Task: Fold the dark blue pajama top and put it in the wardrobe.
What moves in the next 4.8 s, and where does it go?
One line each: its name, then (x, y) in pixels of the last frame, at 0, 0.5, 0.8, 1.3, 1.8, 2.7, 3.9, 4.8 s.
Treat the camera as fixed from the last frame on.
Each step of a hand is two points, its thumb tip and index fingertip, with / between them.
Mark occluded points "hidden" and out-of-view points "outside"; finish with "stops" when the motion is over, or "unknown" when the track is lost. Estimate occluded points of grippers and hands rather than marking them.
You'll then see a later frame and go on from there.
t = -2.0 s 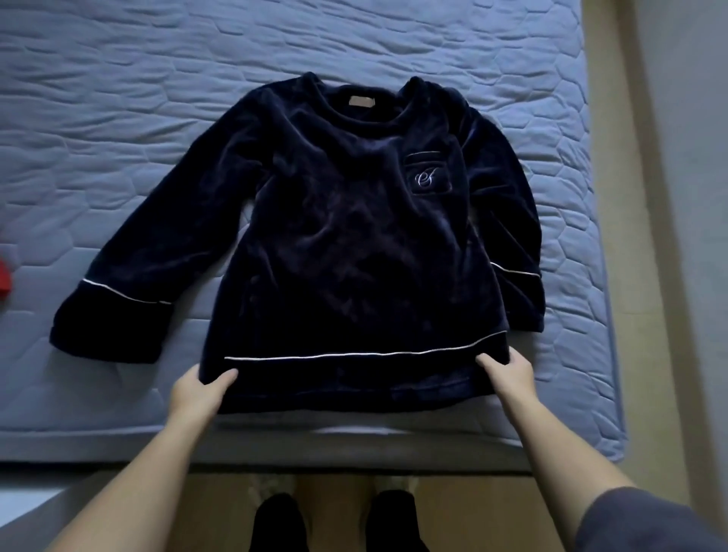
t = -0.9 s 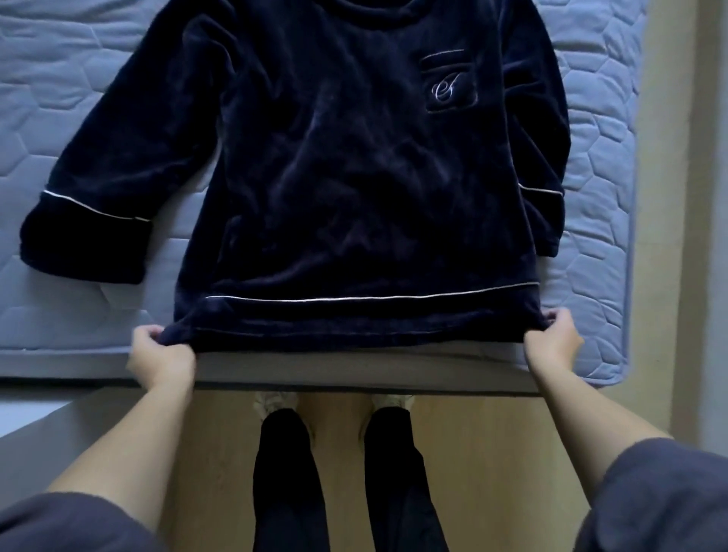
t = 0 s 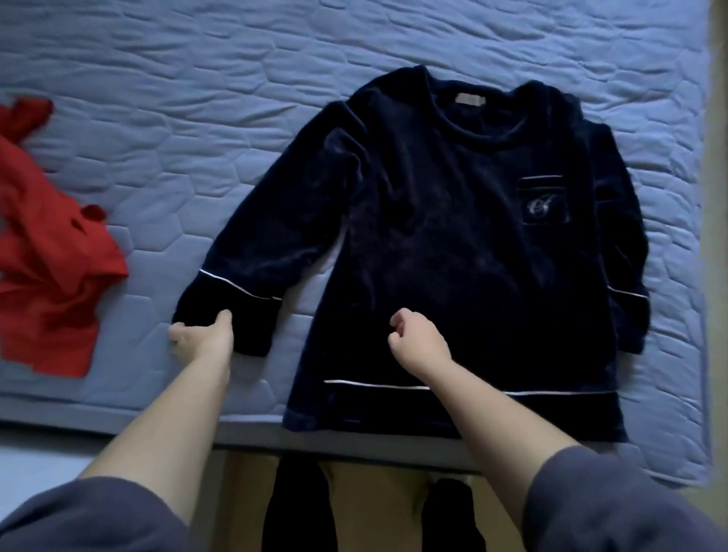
dark blue pajama top: (466, 256) (476, 261) (437, 235) (463, 258) (463, 258) (454, 267) (536, 248) outside
left hand: (226, 312)/(183, 328) (67, 187)/(48, 187) (4, 160)/outside (84, 202)/(58, 167) (376, 317)/(384, 307) (583, 441)/(587, 414) (645, 253)/(624, 270) outside/(722, 226)
right hand: (395, 331)/(391, 322) (247, 215)/(270, 199) (222, 207)/(222, 182) (243, 236)/(231, 198) (512, 329)/(503, 286) (681, 332)/(689, 335) (699, 281)/(681, 280) outside

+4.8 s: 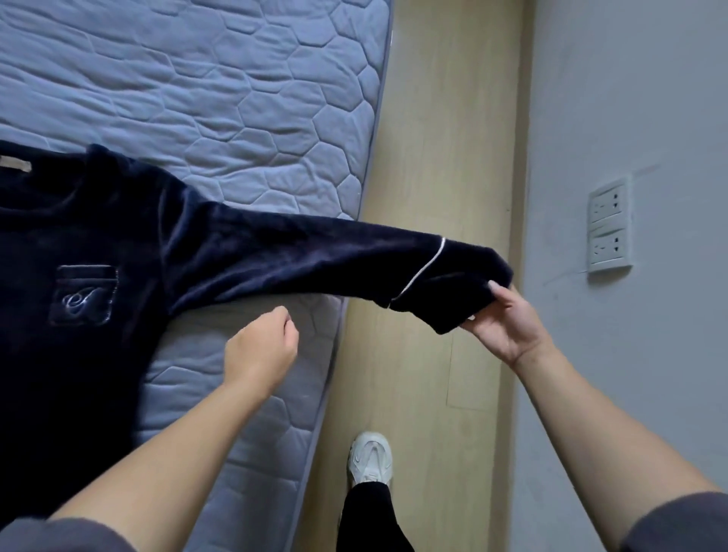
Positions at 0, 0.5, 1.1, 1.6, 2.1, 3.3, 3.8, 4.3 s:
dark blue pajama top: (57, 347) (92, 319) (120, 303) (158, 251) (142, 234) outside outside outside
left hand: (282, 318)/(279, 331) (274, 333)/(269, 284) (320, 314)/(320, 277) (312, 250)/(313, 219) (313, 219)/(311, 198) (396, 254)/(410, 272) outside outside
right hand: (482, 282)/(477, 260) (458, 286)/(458, 270) (459, 300)/(450, 301) (412, 302)/(412, 287) (370, 254)/(374, 262) (407, 277)/(383, 276) (81, 400)/(5, 404) outside

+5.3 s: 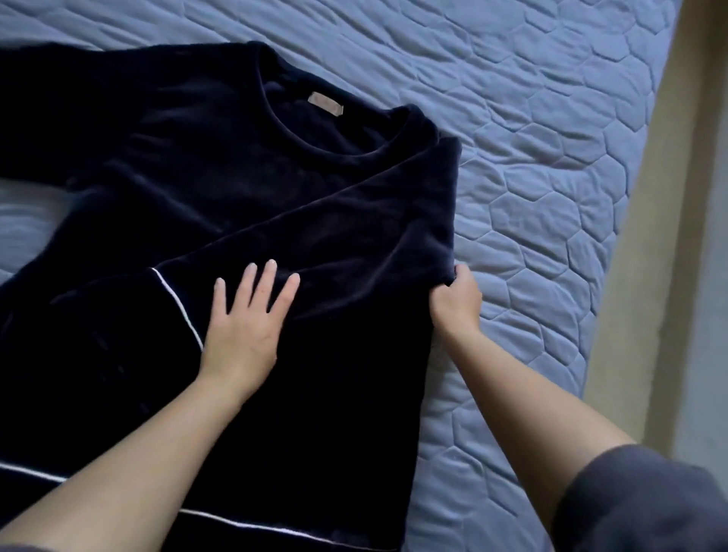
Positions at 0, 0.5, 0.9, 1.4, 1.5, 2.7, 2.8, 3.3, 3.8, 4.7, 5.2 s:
dark blue pajama top: (262, 302) (259, 312) (252, 321) (242, 315) (242, 320) (229, 304) (229, 304) (108, 273) (227, 327) (257, 308) (251, 301)
left hand: (255, 334)/(286, 274) (182, 346)/(214, 287) (172, 403)/(172, 321) (141, 414)/(139, 335) (128, 420)/(135, 339) outside outside outside outside/(46, 303) (95, 208)/(125, 216) (96, 224)/(118, 224)
right hand: (444, 287)/(439, 276) (472, 303)/(458, 296) (410, 346)/(410, 357) (382, 475)/(380, 479) (384, 494)/(384, 499) outside outside outside/(22, 157) (107, 153)/(107, 188) (281, 263)/(304, 228) (225, 266)/(244, 226)

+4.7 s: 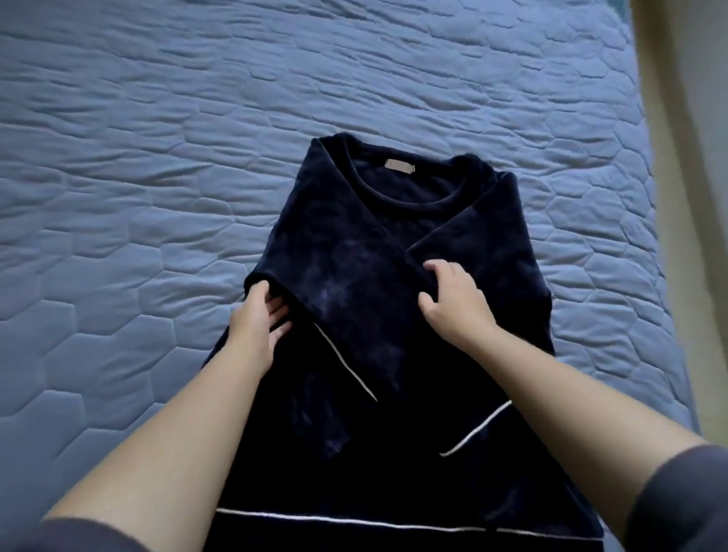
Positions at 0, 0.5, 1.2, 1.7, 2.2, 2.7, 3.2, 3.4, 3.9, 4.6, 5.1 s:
dark blue pajama top: (398, 336) (390, 331) (386, 353) (389, 356) (393, 382) (441, 517) (421, 268) (404, 271) (389, 277) (354, 401) (353, 408)
left hand: (269, 282)/(281, 285) (257, 297)/(269, 294) (302, 436)/(293, 382) (204, 501)/(172, 490) outside outside (173, 146)/(195, 144) (307, 273)/(307, 265) (365, 342)/(351, 365) (262, 431)/(249, 434) (281, 439)/(284, 440)
right hand: (422, 291)/(428, 260) (364, 307)/(367, 272) (495, 457)/(514, 415) outside outside outside (710, 201)/(705, 186) (502, 312)/(519, 271) (474, 372)/(461, 338) outside (406, 343)/(429, 340)

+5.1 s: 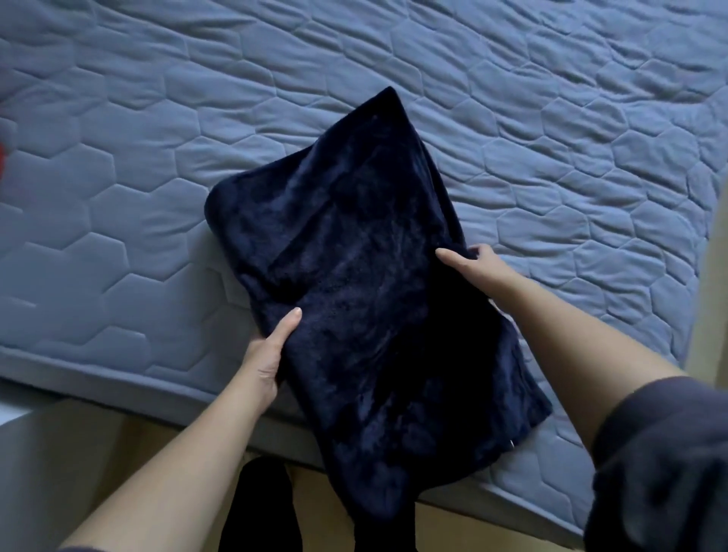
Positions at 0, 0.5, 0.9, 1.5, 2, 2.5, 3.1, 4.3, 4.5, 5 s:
dark blue pajama top: (370, 302) (385, 274) outside (429, 291) (443, 281) (437, 242) (436, 265) (436, 265) (434, 267) (455, 294)
left hand: (304, 312)/(303, 317) (266, 187)/(298, 207) outside (350, 329)/(332, 274) (360, 236)/(373, 213) (414, 150)/(427, 156) (405, 230)/(406, 176) (393, 206)/(373, 161) (380, 202)/(344, 195) (388, 210)/(370, 223)
right hand: (432, 253)/(451, 256) (478, 237)/(476, 244) outside (506, 351)/(505, 336) (571, 289)/(579, 279) (488, 223)/(520, 171) (439, 251)/(466, 214) (496, 262)/(529, 239) (503, 272)/(544, 258) (570, 327)/(543, 314)

